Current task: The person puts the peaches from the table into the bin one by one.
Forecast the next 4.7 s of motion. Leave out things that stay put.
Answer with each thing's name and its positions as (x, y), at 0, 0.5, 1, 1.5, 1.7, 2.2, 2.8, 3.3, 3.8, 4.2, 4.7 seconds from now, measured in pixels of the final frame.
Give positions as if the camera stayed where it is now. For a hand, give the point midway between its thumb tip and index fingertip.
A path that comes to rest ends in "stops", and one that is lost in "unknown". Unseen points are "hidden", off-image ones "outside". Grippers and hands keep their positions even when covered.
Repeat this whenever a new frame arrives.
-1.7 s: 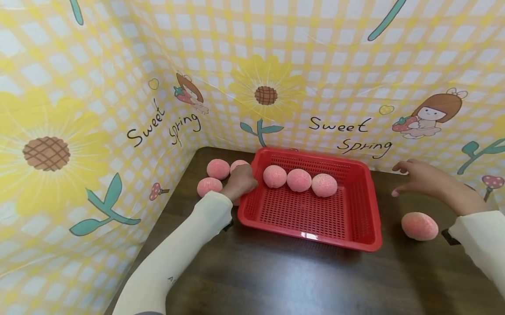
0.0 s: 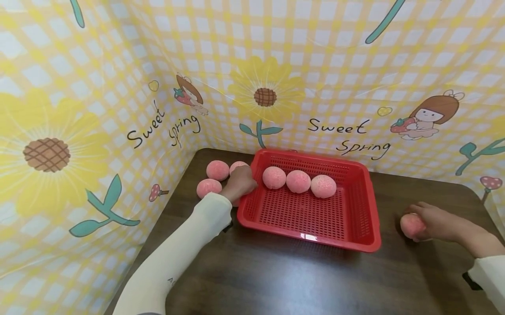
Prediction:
pink peach: (413, 226) (417, 219) (412, 200) (398, 180) (390, 174) (367, 169) (337, 169) (310, 173) (291, 179) (284, 185) (283, 193)
right hand: (398, 225) (402, 216) (397, 199) (381, 179) (373, 173) (352, 168) (323, 169) (298, 173) (278, 179) (271, 184) (269, 191)

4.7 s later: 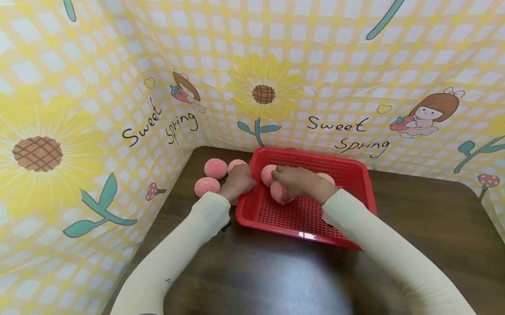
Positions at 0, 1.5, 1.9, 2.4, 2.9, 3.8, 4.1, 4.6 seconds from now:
left hand: (247, 182) (247, 182) (246, 182) (248, 181) (248, 181) (250, 181) (239, 161) (241, 167)
right hand: (267, 189) (273, 185) (317, 166) (352, 176) (345, 194) (349, 197) stops

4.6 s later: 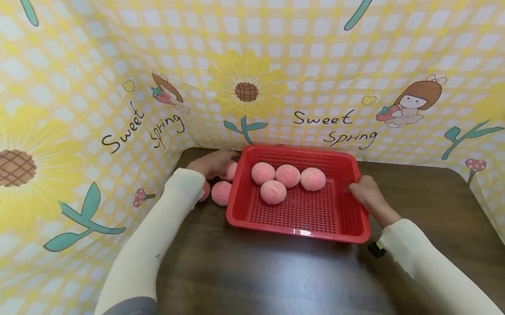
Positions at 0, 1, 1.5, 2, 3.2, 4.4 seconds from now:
pink peach: (230, 171) (233, 171) (228, 156) hidden (281, 151) (305, 182)
left hand: (230, 167) (227, 173) (220, 158) unknown

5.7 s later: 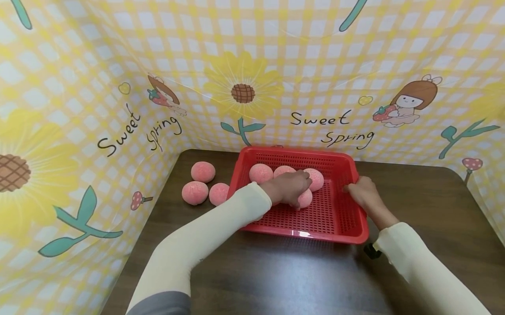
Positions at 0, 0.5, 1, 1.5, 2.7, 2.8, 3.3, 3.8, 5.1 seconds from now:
pink peach: (219, 193) (219, 193) (219, 193) (219, 193) (219, 193) (219, 193) (221, 197) (221, 197) (219, 165)
left hand: (296, 196) (293, 198) (294, 197) (275, 170) (214, 190) (216, 194) (222, 196) (225, 194) (212, 167)

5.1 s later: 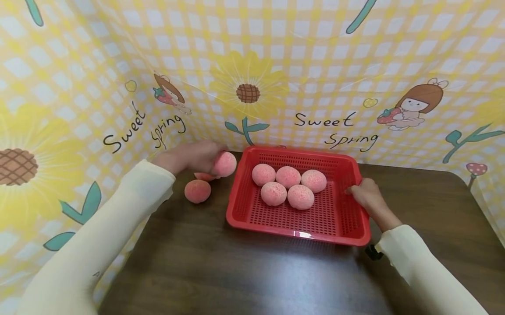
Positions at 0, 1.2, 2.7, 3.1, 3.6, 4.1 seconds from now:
pink peach: (224, 164) (260, 193) (260, 211) stops
left hand: (216, 167) (253, 193) (251, 213) (251, 214) (251, 214) (249, 209)

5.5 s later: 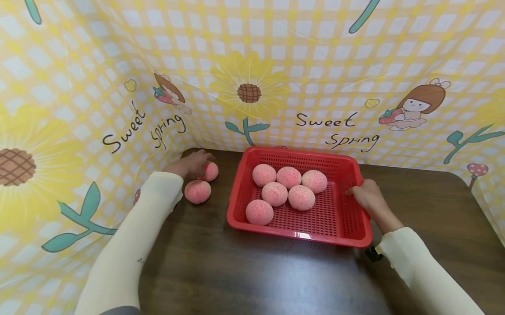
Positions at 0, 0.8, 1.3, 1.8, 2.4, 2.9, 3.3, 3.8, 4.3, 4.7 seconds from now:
pink peach: (208, 171) (209, 172) (208, 171) (206, 163) (214, 157) (220, 154) (228, 153) (239, 152) (248, 154) (261, 157)
left hand: (202, 166) (205, 169) (204, 169) (202, 162) (208, 160) (215, 155) (223, 154) (237, 152) (244, 153) (256, 158)

